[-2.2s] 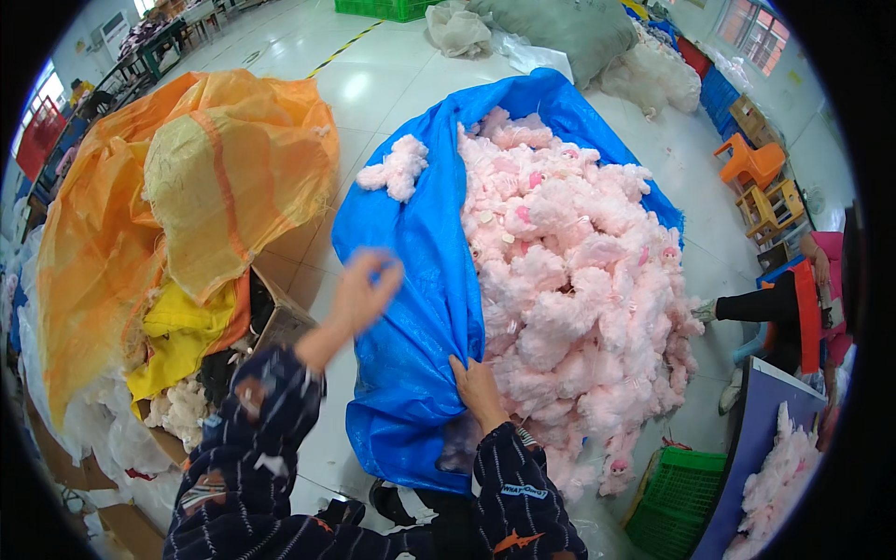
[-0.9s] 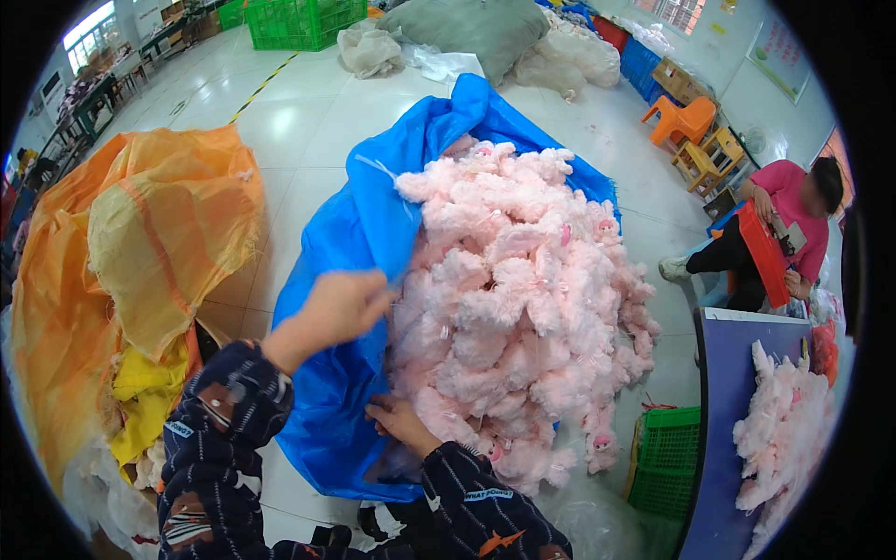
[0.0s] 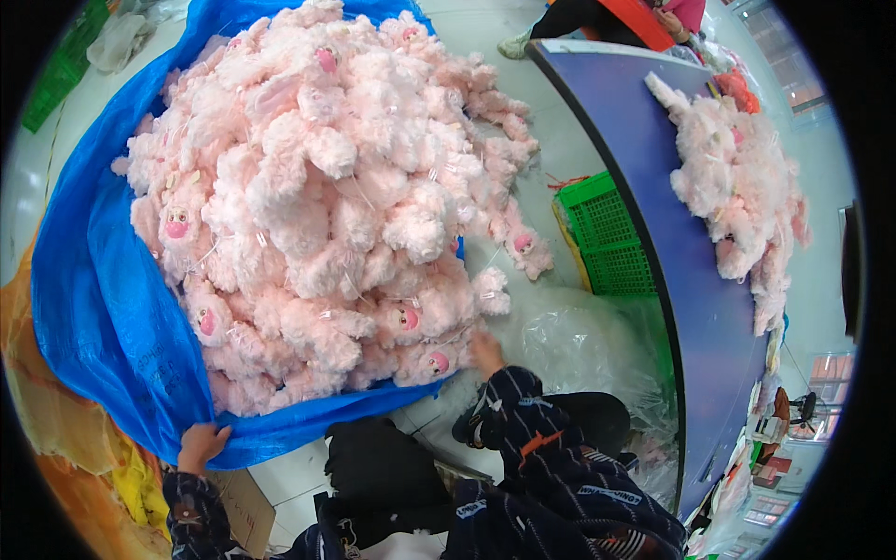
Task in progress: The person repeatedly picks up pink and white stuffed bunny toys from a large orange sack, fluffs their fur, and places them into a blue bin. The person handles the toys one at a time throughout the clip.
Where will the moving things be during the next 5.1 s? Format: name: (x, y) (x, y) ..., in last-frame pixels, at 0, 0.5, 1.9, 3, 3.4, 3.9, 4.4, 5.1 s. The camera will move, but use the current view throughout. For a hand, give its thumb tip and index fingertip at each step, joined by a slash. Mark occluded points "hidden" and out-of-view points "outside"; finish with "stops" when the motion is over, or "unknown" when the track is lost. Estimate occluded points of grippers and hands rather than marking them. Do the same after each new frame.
large blue woven sack: (119, 308) (107, 327) (107, 327) (263, 359) (275, 371) (253, 380) (267, 370) (229, 390)
large heap of pink plush bunnies: (322, 203) (310, 214) (297, 220) (310, 186) (314, 191) (325, 185) (322, 173) (286, 170)
pink plush bunny: (518, 238) (518, 238) (518, 238) (518, 238) (510, 231) (439, 194) (399, 169) hidden
left hand: (229, 431)/(216, 437) (322, 406)/(324, 393) (364, 406)/(362, 376) (212, 352)/(226, 348) (253, 353)/(271, 349) (346, 388)/(335, 404) (342, 412)/(316, 422) (246, 405)/(269, 388)
right hand: (470, 334)/(469, 335) (444, 267)/(442, 259) (463, 268)/(482, 257) (495, 223)/(518, 222) (466, 212)/(493, 204) (409, 208)/(411, 209) (452, 232)/(462, 228) (465, 221)/(454, 241)

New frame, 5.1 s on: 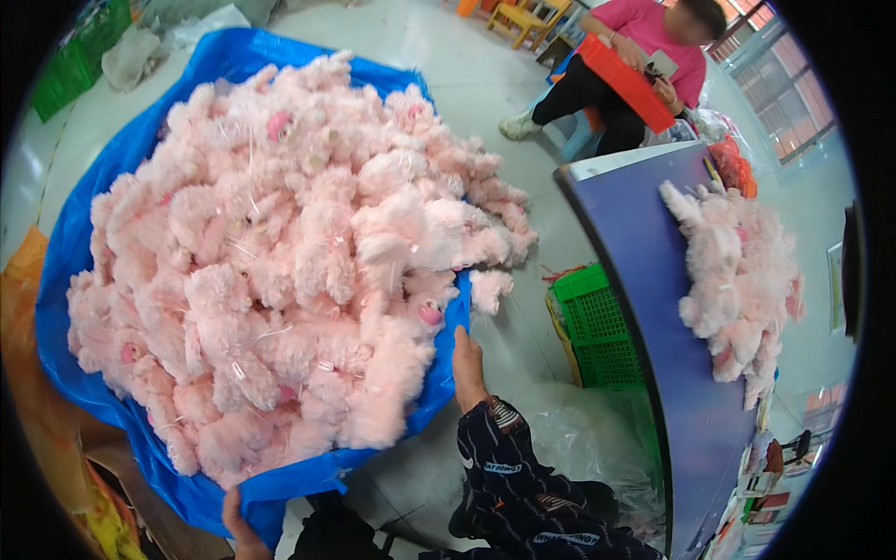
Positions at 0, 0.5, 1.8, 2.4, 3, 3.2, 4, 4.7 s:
large blue woven sack: (210, 476) (247, 497) (333, 406) (237, 482) (207, 508) (191, 520) (112, 509) (821, 312)
large heap of pink plush bunnies: (280, 266) (235, 228) (304, 251) (272, 292) (255, 315) (273, 300) stops
pink plush bunny: (489, 288) (489, 288) (472, 334) (483, 437) (218, 237) (269, 242) hidden hidden
small dark thread snips: hidden hidden hidden hidden hidden hidden (710, 554) (702, 525)
left hand: (227, 489)/(250, 474) (198, 507)/(199, 489) (328, 392)/(326, 394) (364, 427)/(359, 400) (345, 495)/(352, 484) (316, 497)/(324, 501) (263, 486)/(268, 478) (619, 468)/(594, 456)
right hand: (462, 325)/(449, 344) (474, 227)/(450, 279) (433, 319)/(434, 314) (490, 408)/(496, 405) (357, 500)/(332, 480) (487, 547)/(479, 533) outside (692, 531)/(696, 528)

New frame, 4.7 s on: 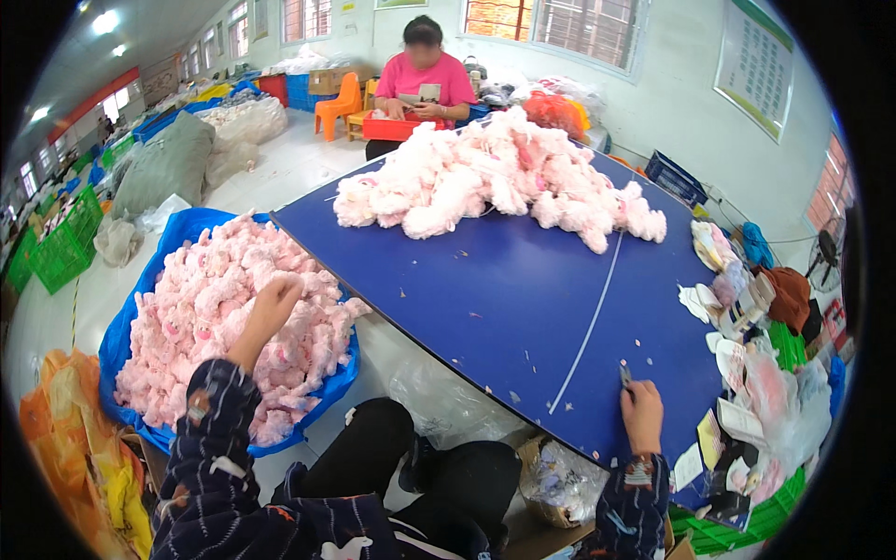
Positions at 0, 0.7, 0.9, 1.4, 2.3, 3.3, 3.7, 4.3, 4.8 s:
large blue woven sack: (161, 427) (161, 427) (161, 427) (161, 427) (161, 427) (161, 427) (161, 427) (196, 435) (195, 442)
small dark thread snips: (626, 378) hidden hidden hidden hidden hidden (663, 412) stops
small bunch of pink plush bunnies: (490, 175) (489, 179) (485, 187) (465, 203) (507, 249) (504, 231) (503, 245) stops
left hand: (300, 288)/(295, 292) (361, 172)/(371, 184) (369, 166)/(386, 181) (376, 138)/(381, 144) (457, 177)/(467, 176) (423, 277)/(414, 251) (327, 353)/(325, 338) (318, 432)/(317, 439) (312, 418)/(316, 431)
right hand: (628, 394)/(630, 388) (660, 368)/(667, 359) (607, 254)/(617, 239) (519, 126)/(537, 118) (567, 227)/(563, 212) (603, 337)/(616, 326) (619, 359)/(623, 356) (639, 375)/(632, 382) (620, 373)/(622, 372)

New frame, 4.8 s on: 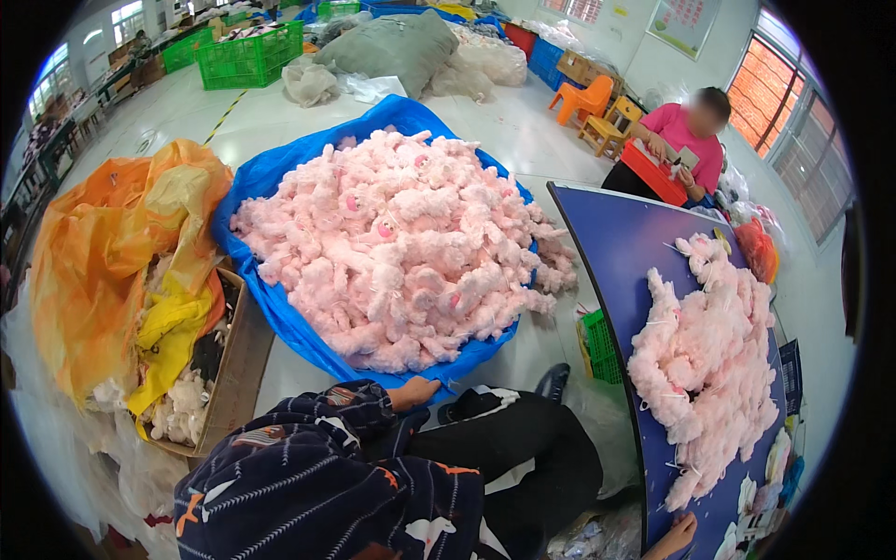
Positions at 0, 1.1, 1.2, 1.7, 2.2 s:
large blue woven sack: (315, 350) (301, 322) (298, 321) (299, 325) (336, 324)
left hand: (442, 385)/(432, 395) (439, 411)/(434, 411) (436, 408)/(431, 408) (464, 397)/(454, 403) (545, 382)/(547, 375)
right hand: (694, 510)/(692, 509) (680, 502)/(679, 502) (681, 502)/(679, 502) (679, 508)/(676, 507) (673, 473)/(682, 466)

